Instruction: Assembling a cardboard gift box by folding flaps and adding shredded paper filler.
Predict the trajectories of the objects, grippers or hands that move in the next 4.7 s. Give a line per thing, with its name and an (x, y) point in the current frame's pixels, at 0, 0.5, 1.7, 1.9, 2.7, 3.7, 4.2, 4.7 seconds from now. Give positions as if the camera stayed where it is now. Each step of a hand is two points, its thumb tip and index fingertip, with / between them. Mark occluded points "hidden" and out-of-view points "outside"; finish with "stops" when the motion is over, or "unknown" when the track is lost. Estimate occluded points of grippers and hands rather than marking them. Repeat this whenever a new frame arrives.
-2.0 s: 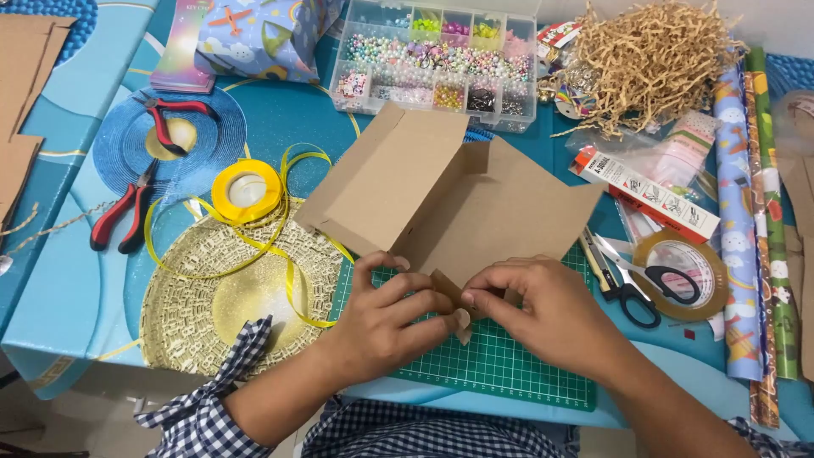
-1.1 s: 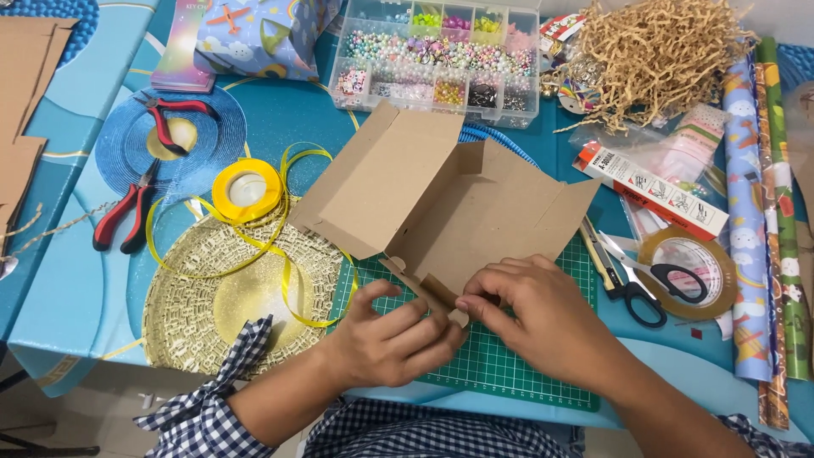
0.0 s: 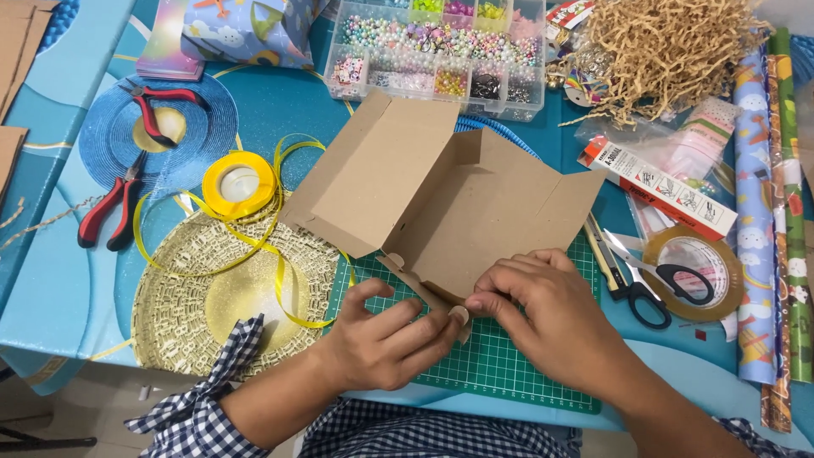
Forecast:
brown cardboard gift box: (435, 204) (426, 211) (438, 215) (439, 215) (428, 204) (425, 208) (419, 210) (417, 217)
left hand: (463, 324)/(456, 316) (460, 333)/(438, 344) (483, 335)/(471, 321) (473, 316)/(468, 291) (458, 302)/(455, 303) (466, 308)/(463, 309) (453, 304)/(457, 314) (390, 277)/(392, 284)
right hand: (473, 297)/(478, 310) (470, 302)/(476, 319) (478, 315)/(482, 328) (487, 312)/(487, 327) (470, 332)/(486, 322) (480, 328)/(491, 331) (472, 325)/(481, 329) (480, 319)/(487, 327)

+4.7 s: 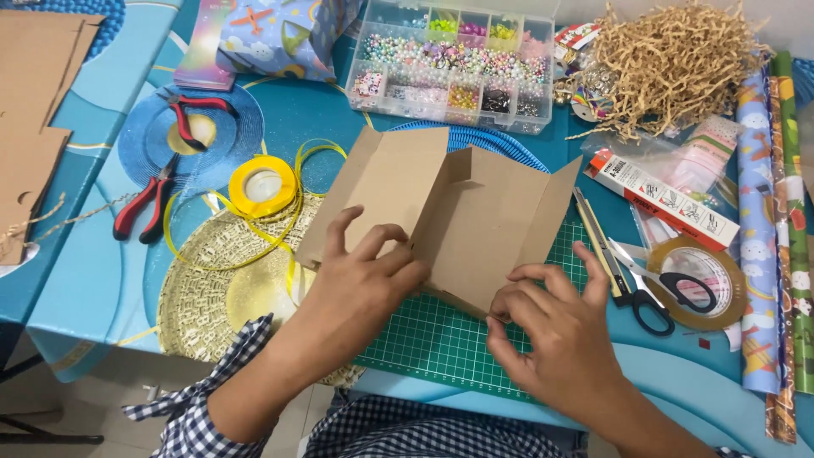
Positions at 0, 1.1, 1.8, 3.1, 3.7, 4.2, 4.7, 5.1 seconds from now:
brown cardboard gift box: (435, 218) (452, 243) (459, 255) (481, 252) (482, 247) (481, 245) (482, 245) (486, 237)
left hand: (407, 274)/(410, 280) (425, 310)/(425, 313) (378, 260)/(436, 238) (463, 395)/(452, 369) (436, 362)/(443, 373) (417, 362)/(415, 372) (405, 358)/(395, 356) (415, 310)/(404, 313)
right hand: (492, 317)/(498, 324) (550, 333)/(556, 280) (515, 402)/(530, 327) (496, 383)/(499, 325) (537, 363)/(503, 310) (500, 309)/(505, 301) (525, 306)/(518, 321) (525, 300)/(519, 312)

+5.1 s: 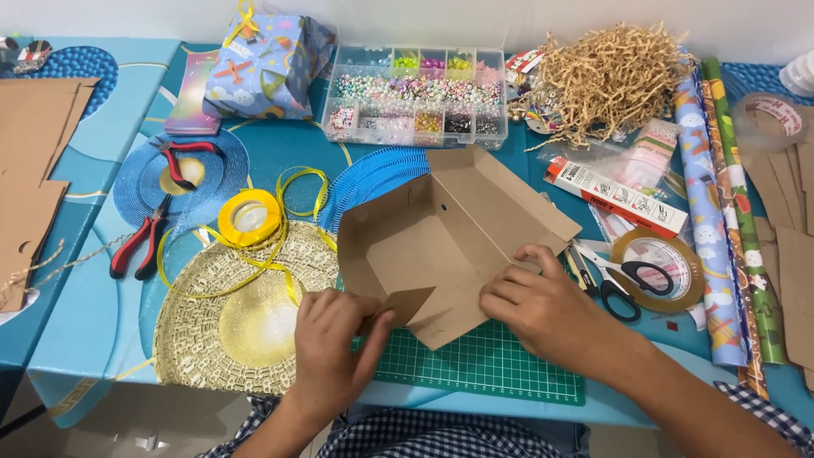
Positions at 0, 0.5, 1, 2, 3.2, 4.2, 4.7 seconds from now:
brown cardboard gift box: (452, 242) (458, 228) (453, 225) (457, 226) (463, 227) stops
left hand: (391, 314)/(381, 318) (392, 310)/(405, 286) (404, 301)/(402, 296) (424, 308)/(423, 313) (428, 329)/(428, 324) (436, 310)/(426, 321) (426, 330)/(434, 323)
right hand: (495, 297)/(490, 309) (468, 289)/(467, 272) (472, 285)/(473, 278) (453, 322)/(456, 329) (451, 326)/(440, 313) stops

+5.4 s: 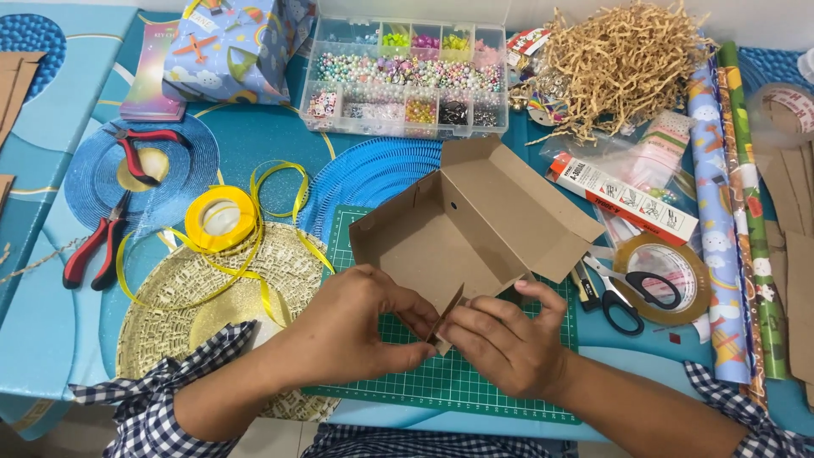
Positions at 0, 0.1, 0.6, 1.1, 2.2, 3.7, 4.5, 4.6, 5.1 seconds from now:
brown cardboard gift box: (463, 238) (464, 238) (458, 236) (459, 236) (458, 235) (459, 231) stops
left hand: (434, 349)/(438, 335) (429, 343)/(435, 336) (429, 349)/(432, 342) (427, 335)/(431, 334) (426, 336)/(438, 320) (441, 331)/(434, 324) (466, 325)/(458, 283) (462, 315)/(465, 289) (418, 328)/(432, 336)
right hand: (452, 333)/(445, 326) (450, 336)/(445, 323) (448, 354)/(445, 338) (444, 349)/(452, 344) (454, 352)/(452, 342) (446, 320)/(454, 306) (525, 272)/(513, 272) (516, 277)/(513, 279) (503, 273)/(502, 274)

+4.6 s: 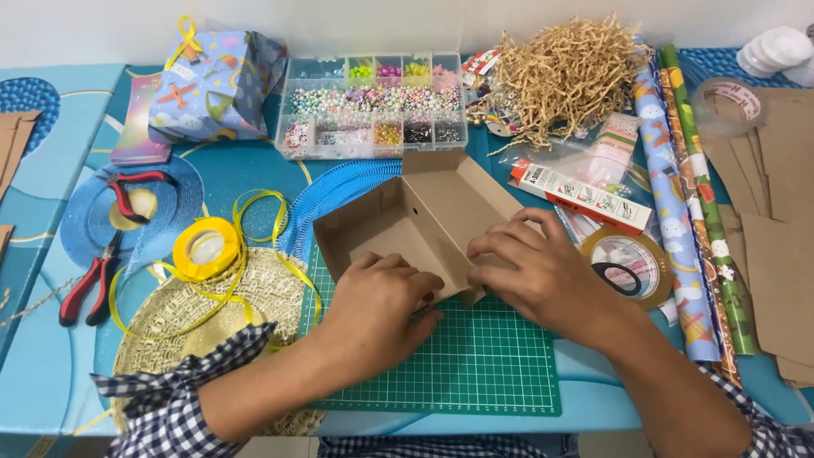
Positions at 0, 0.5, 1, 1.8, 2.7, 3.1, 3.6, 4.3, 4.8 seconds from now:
brown cardboard gift box: (424, 230) (421, 235) (418, 235) (410, 236) (404, 228) (409, 232) (407, 232) (405, 235) (399, 247)
left hand: (435, 319)/(436, 294) (393, 334)/(408, 342) (330, 319)/(364, 329) (344, 306)/(353, 308) (373, 293)/(375, 305) (429, 298)/(398, 299) (444, 279)/(435, 284) (456, 287)/(440, 278) (409, 290)/(417, 298)
right hand: (478, 277)/(475, 279) (467, 275)/(465, 275) (463, 281)/(462, 287) (410, 310)/(413, 299) (444, 296)/(445, 251) (433, 293)/(441, 280) (430, 302)/(434, 301) (436, 313)/(435, 315) (434, 322)/(431, 319)

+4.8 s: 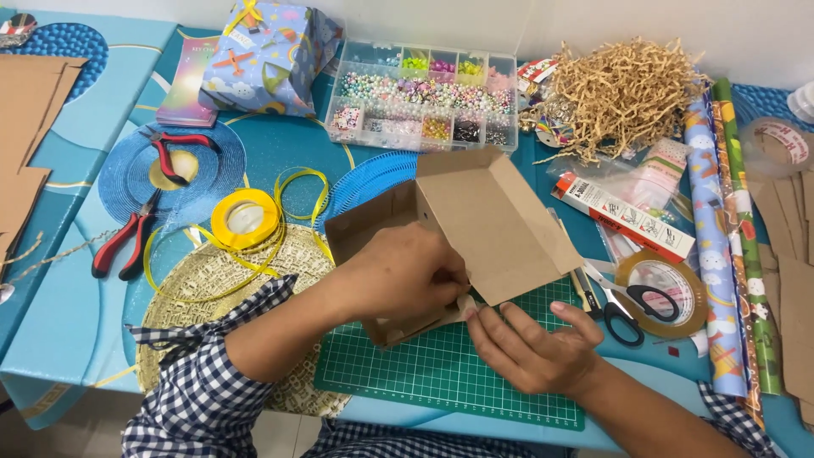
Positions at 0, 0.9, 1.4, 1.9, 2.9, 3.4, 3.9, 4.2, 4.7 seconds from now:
brown cardboard gift box: (448, 242) (433, 247) (439, 252) (436, 254) (434, 255) (439, 257) (434, 247) stops
left hand: (454, 286)/(458, 295) (461, 289)/(459, 299) (465, 293)/(457, 305) (460, 285)/(466, 298) (465, 290)/(459, 301) (469, 293)/(467, 303) (461, 280)/(479, 295) (469, 282)/(474, 294) (463, 303)/(467, 302)
right hand: (475, 320)/(472, 317) (484, 313)/(481, 296) (482, 310)/(481, 292) (486, 306)/(481, 294) (482, 312)/(480, 297) (484, 313)/(480, 301) (487, 307)/(479, 299) (488, 312)/(480, 302) (483, 302)/(479, 301)

